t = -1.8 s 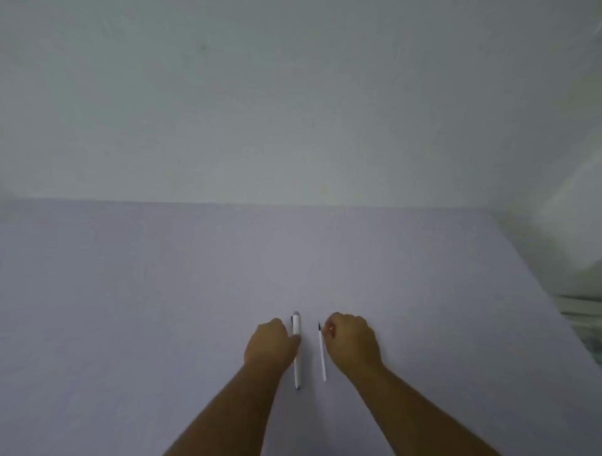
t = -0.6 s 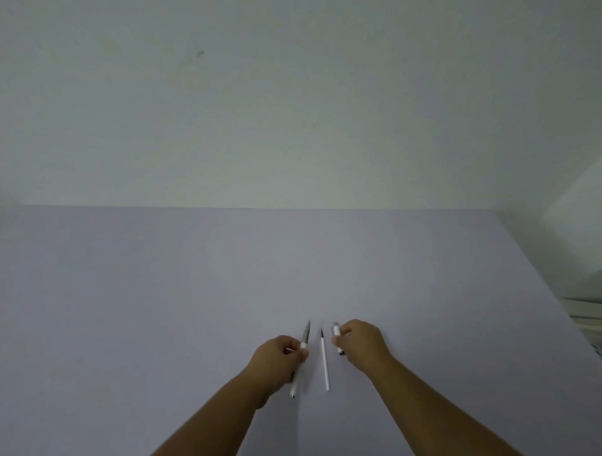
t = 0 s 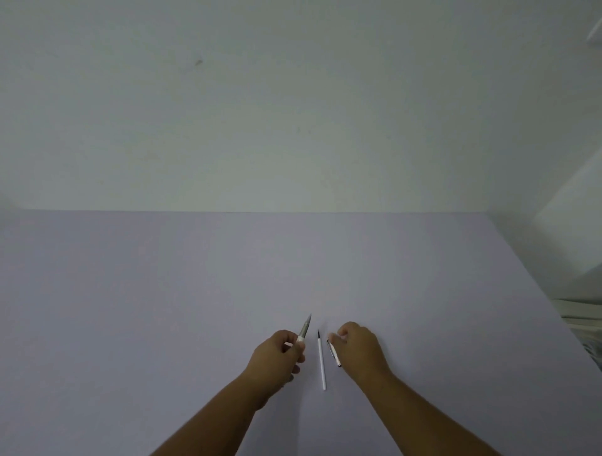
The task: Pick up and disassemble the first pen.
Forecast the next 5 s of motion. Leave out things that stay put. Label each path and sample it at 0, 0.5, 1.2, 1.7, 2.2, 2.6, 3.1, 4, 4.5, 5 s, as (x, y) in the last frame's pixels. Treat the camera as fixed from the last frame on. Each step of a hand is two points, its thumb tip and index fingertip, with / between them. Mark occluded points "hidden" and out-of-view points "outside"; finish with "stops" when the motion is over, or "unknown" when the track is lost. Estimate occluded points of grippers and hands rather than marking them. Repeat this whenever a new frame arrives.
white pen barrel: (298, 344) (298, 334) (295, 333) (294, 331) (296, 331) (292, 331) (293, 328) (294, 327) (286, 326) (275, 343)
silver pen tip section: (306, 326) (306, 327) (303, 327) (303, 326) (307, 326) (310, 321) (310, 319) (309, 319) (330, 285) (303, 347)
clear refill with dark ink: hidden hidden hidden hidden hidden hidden hidden hidden (302, 310) (286, 329)
left hand: (300, 336)/(302, 342) (301, 333)/(308, 350) (296, 328)/(303, 351) (296, 322)/(303, 347) (297, 324)/(303, 346) (296, 322)/(302, 343) (297, 319)/(302, 341) (295, 320)/(301, 342) (289, 319)/(299, 323) (276, 337)/(285, 341)
right hand: (330, 330)/(338, 338) (301, 314)/(302, 328) (299, 316)/(304, 326) (303, 313)/(301, 319) (306, 319)/(303, 317) (306, 317)/(302, 311) (307, 316)/(304, 314) (307, 311)/(302, 316) (329, 282)/(330, 274) (305, 350)/(304, 344)

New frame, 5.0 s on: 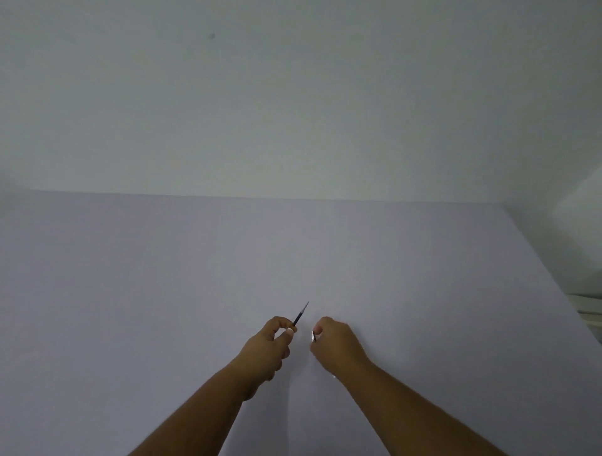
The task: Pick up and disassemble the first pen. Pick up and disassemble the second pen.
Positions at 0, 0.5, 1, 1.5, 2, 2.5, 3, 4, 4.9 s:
white pen barrel: (288, 332) (295, 331) (293, 336) (293, 340) (288, 343) (299, 340) (307, 330) (287, 337) (301, 325)
silver pen tip section: (314, 337) (312, 342) (312, 342) (312, 342) (312, 342) (312, 342) (312, 342) (315, 322) (320, 312)
white pen refill: (332, 351) (332, 351) (332, 351) (332, 351) (325, 337) (320, 311) (316, 319) (293, 323) (309, 322)
clear refill with dark ink: (298, 318) (304, 315) (363, 332) (358, 334) (363, 349) stops
left hand: (289, 326)/(297, 330) (295, 324)/(303, 328) (294, 333)/(300, 341) (295, 337)/(302, 344) (293, 342)/(296, 340) (302, 340)/(307, 338) (311, 329)/(315, 327) (291, 336)/(295, 326) (301, 325)/(306, 329)
right hand: (316, 339)/(315, 333) (314, 309)/(313, 315) (356, 319)/(360, 326) (353, 320)/(359, 324) (337, 343)/(334, 339) (322, 310)/(319, 315) (314, 308)/(316, 315) (316, 322)/(314, 320) (314, 305)/(315, 310)

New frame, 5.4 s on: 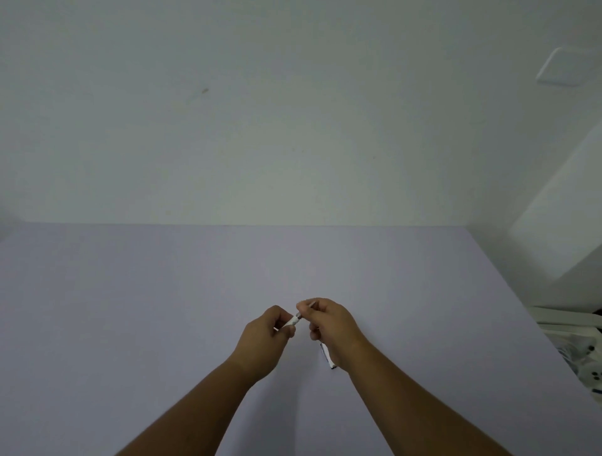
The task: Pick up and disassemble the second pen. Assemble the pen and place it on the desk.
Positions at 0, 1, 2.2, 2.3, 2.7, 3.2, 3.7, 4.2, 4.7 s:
white pen barrel: (288, 325) (296, 319) (298, 318) (299, 317) (298, 316) (287, 343) (290, 350) (300, 350) (299, 348)
white pen cap with clip: (328, 356) (328, 356) (328, 356) (328, 356) (328, 356) (324, 340) (320, 323) (318, 297) (313, 305)
left hand: (290, 321)/(292, 326) (297, 317)/(299, 323) (298, 315)/(301, 321) (297, 316)/(301, 321) (297, 312)/(299, 317) (294, 336)/(297, 331) (295, 342)/(298, 337) (306, 342)/(311, 336) (303, 338)/(309, 335)
right hand: (299, 300)/(297, 310) (304, 295)/(309, 313) (305, 299)/(305, 313) (306, 298)/(305, 310) (308, 297)/(304, 307) (326, 337)/(328, 338) (316, 310)/(316, 327) (319, 291)/(316, 288) (311, 300)/(307, 301)

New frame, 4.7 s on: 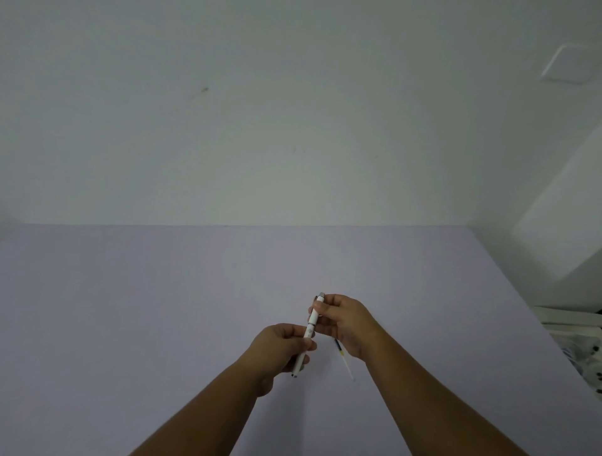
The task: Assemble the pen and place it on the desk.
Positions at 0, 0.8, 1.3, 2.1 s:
white pen barrel: (302, 353) (309, 361) (311, 369) (309, 370)
white pen cap with clip: (316, 308) (307, 325) (308, 334) (306, 334)
clear refill with dark ink: (344, 357) (340, 341) (329, 342) (328, 341)
left hand: (307, 342)/(312, 339) (310, 352)/(307, 348) (312, 358)/(308, 354) (308, 359)/(304, 355)
right hand: (314, 303)/(310, 304) (351, 351)/(348, 349) (333, 358)/(329, 353) (328, 358)/(329, 352)

